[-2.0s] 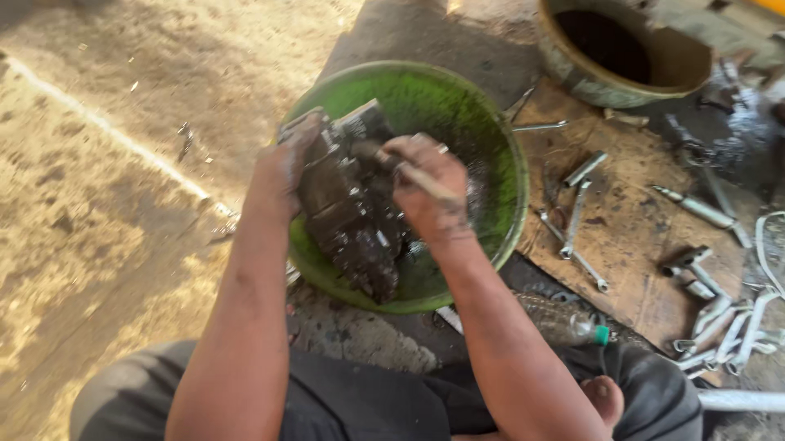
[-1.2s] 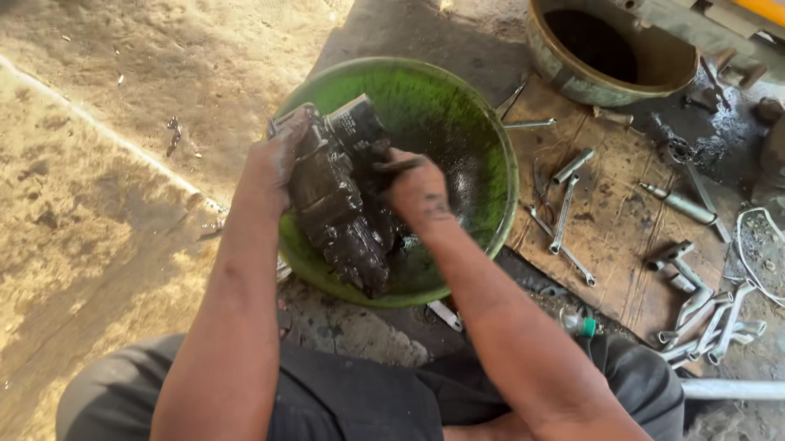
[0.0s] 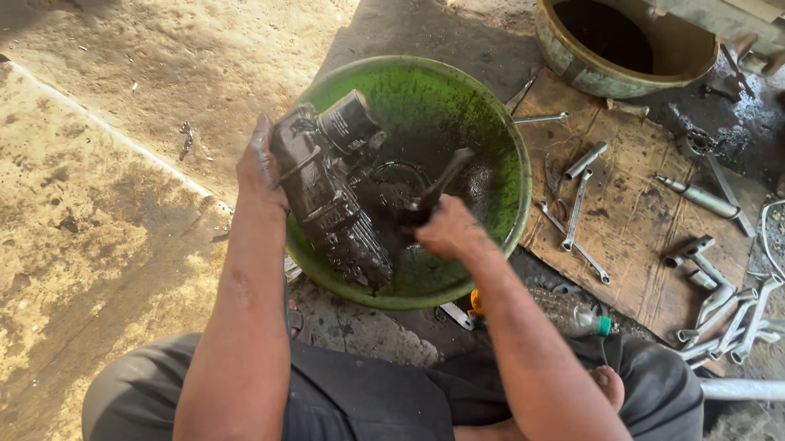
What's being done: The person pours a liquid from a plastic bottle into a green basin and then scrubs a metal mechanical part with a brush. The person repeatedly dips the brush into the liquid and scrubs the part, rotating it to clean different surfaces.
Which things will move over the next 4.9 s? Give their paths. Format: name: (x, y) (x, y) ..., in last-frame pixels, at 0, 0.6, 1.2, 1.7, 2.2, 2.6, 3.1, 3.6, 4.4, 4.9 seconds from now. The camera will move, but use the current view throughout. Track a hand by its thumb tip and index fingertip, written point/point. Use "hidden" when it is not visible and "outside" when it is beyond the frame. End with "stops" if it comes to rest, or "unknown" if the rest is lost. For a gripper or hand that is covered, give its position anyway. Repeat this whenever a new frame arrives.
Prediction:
wooden-handled cleaning brush: (429, 198) (426, 207) (380, 153) (405, 169) (408, 186) (398, 175) (418, 217) (438, 231) (414, 209) (393, 185)
left hand: (258, 112)/(292, 117) (259, 120)/(285, 126) (262, 125)/(288, 129) (261, 128)/(282, 132) (265, 128)/(285, 130) (261, 128)/(285, 134) (265, 130)/(284, 134) (270, 127)/(289, 134) (265, 132)/(290, 142) (265, 132)/(291, 139)
right hand: (405, 226)/(409, 213) (387, 239)/(392, 221) (359, 191)/(364, 183) (362, 217)/(373, 197) (368, 226)/(378, 203) (359, 209)/(362, 189) (376, 246)/(384, 225) (389, 242)/(393, 228) (379, 218)/(389, 208) (377, 205)/(382, 190)

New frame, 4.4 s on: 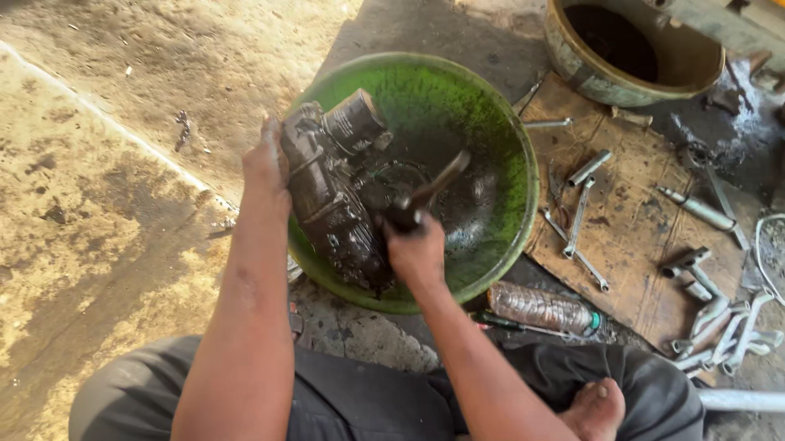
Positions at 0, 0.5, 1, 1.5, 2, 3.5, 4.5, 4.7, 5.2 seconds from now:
wooden-handled cleaning brush: (415, 205) (395, 179) (393, 190) (384, 200) (417, 236) (422, 194) (402, 187) (410, 187) (408, 239)
left hand: (265, 117)/(291, 129) (266, 117)/(292, 127) (270, 114)/(295, 124) (270, 111)/(299, 121) (265, 103)/(295, 113) (266, 108)/(296, 119) (274, 109)/(302, 120) (278, 103)/(302, 117) (280, 107)/(304, 114)
right hand: (379, 212)/(389, 202) (378, 199)/(383, 183) (385, 195)/(380, 178) (385, 202)/(378, 178) (396, 249)/(401, 239) (404, 196)/(403, 204) (386, 184)/(393, 173) (395, 188)/(396, 182) (406, 220)/(391, 208)

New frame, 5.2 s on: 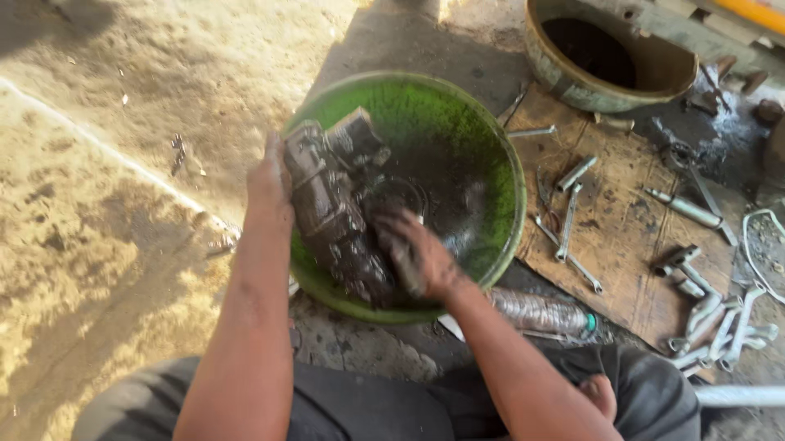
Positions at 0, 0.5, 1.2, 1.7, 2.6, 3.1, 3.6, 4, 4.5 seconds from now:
metal engine casing with oil filter: (334, 202) (331, 199) (329, 198) (338, 200) (335, 195) (341, 193) (367, 191) (354, 180) (330, 180)
wooden-handled cleaning brush: (400, 247) (402, 196) (399, 203) (403, 213) (411, 199) (411, 213) (425, 206) (437, 191) (438, 206)
left hand: (269, 126)/(293, 131) (270, 126)/(297, 135) (267, 124)/(299, 130) (271, 129)/(294, 137) (284, 125)/(308, 119) (291, 128)/(312, 120) (357, 157)/(330, 139) (396, 208)/(340, 160) (293, 138)/(304, 133)
right hand: (397, 229)/(382, 218) (401, 209)/(393, 191) (401, 207)/(393, 184) (390, 210)/(384, 191) (405, 204)/(396, 183) (398, 206)/(388, 189) (412, 218)/(418, 200) (420, 210)/(430, 204) (402, 215)/(413, 216)

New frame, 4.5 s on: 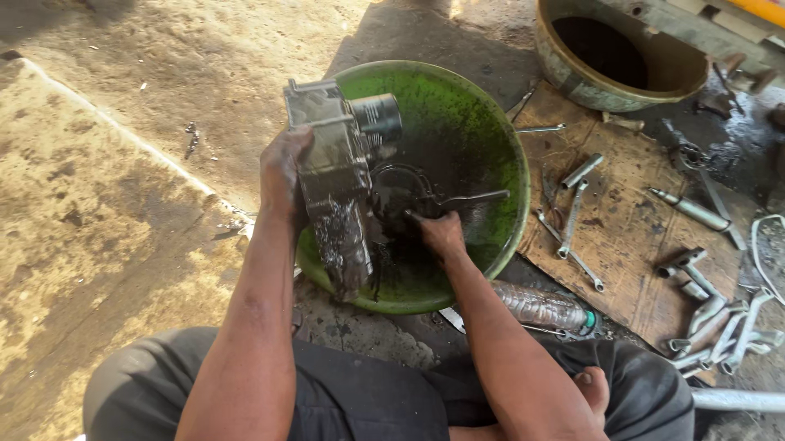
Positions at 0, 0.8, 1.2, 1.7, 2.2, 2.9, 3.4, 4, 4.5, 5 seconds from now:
metal engine casing with oil filter: (337, 175) (331, 172) (346, 173) (357, 153) (362, 163) (381, 154) (378, 163) stops
wooden-handled cleaning brush: (442, 205) (395, 221) (401, 164) (466, 227) (467, 215) (399, 233) stops
flat metal scraper blade: (453, 320) (453, 320) (453, 320) (453, 320) (453, 320) hidden hidden (456, 288) (440, 199) (441, 202)
left hand: (304, 134)/(315, 130) (278, 137)/(303, 135) (288, 136)/(315, 130) (311, 122)/(320, 114) (314, 126)/(320, 115) (338, 135)/(333, 121) (330, 133)/(330, 138) (346, 141)/(334, 148) (336, 139)/(322, 141) (332, 144)/(320, 146)
right hand: (408, 214)/(419, 216) (389, 206)/(372, 184) (390, 191)/(390, 173) (405, 249)/(414, 233) (416, 229)/(423, 216) (426, 300)/(429, 289) (438, 297)/(443, 281) (473, 307)/(457, 285) (447, 209)/(452, 207) (448, 210)/(459, 218)

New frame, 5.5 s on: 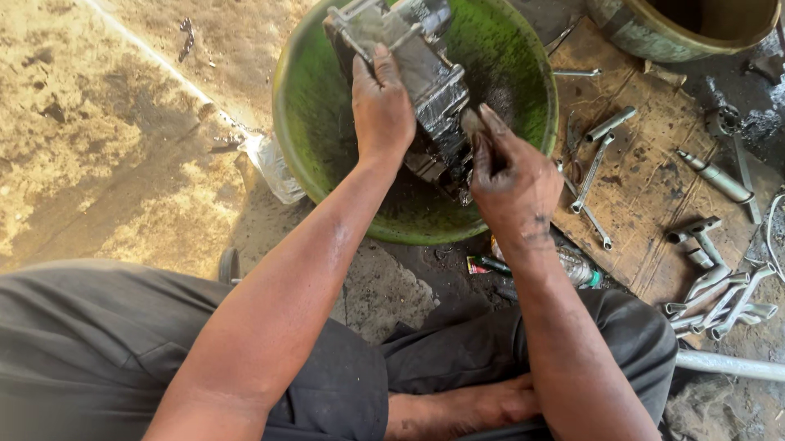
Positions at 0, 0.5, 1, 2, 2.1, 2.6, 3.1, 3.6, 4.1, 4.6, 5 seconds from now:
metal engine casing with oil filter: (417, 80) (414, 80) (412, 72) (409, 74) (411, 74) (414, 72) (408, 66) (417, 78) (414, 79) (411, 77) (409, 70)
flat metal scraper blade: (476, 130) (473, 133) (462, 152) (460, 155) (461, 150) (466, 145) (453, 149) (469, 92) (470, 93) (466, 90) (455, 109)
right hand: (479, 141)/(489, 117) (483, 152)/(483, 147) (463, 161)/(472, 165) (449, 156)/(453, 139) (455, 152)/(460, 132) (479, 156)/(468, 132) (457, 190)/(454, 145) (473, 94)/(480, 73) (474, 106)/(486, 106) (467, 101)/(475, 95) (456, 134)/(435, 113)

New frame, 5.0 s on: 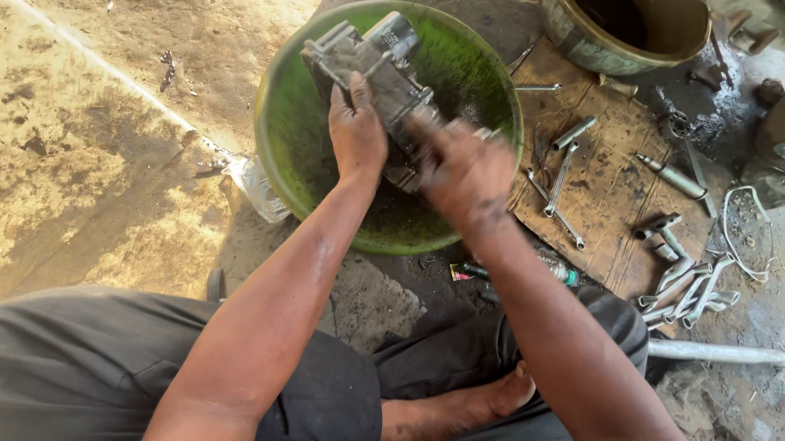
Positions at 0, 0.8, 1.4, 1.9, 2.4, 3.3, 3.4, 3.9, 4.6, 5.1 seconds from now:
flat metal scraper blade: (432, 125) (453, 106) (425, 135) (438, 113) (444, 103) (443, 101) (433, 110) (454, 95) (458, 106) (499, 147)
left hand: (360, 71)/(338, 78) (358, 77)/(355, 77) (364, 62)/(345, 68) (362, 64)/(342, 69) (363, 73)/(354, 73) (370, 67)/(383, 80) (371, 64)/(383, 80) (370, 66)/(382, 76) (365, 68)/(379, 77) (353, 69)/(372, 80)
right hand: (434, 148)/(414, 129) (446, 118)/(459, 107) (431, 150)/(429, 129) (429, 120)/(429, 107) (436, 116)/(447, 123) (450, 118)/(457, 107) (444, 131)/(448, 116) (464, 119)/(463, 103) (469, 109)/(466, 90) (539, 123)/(514, 136)

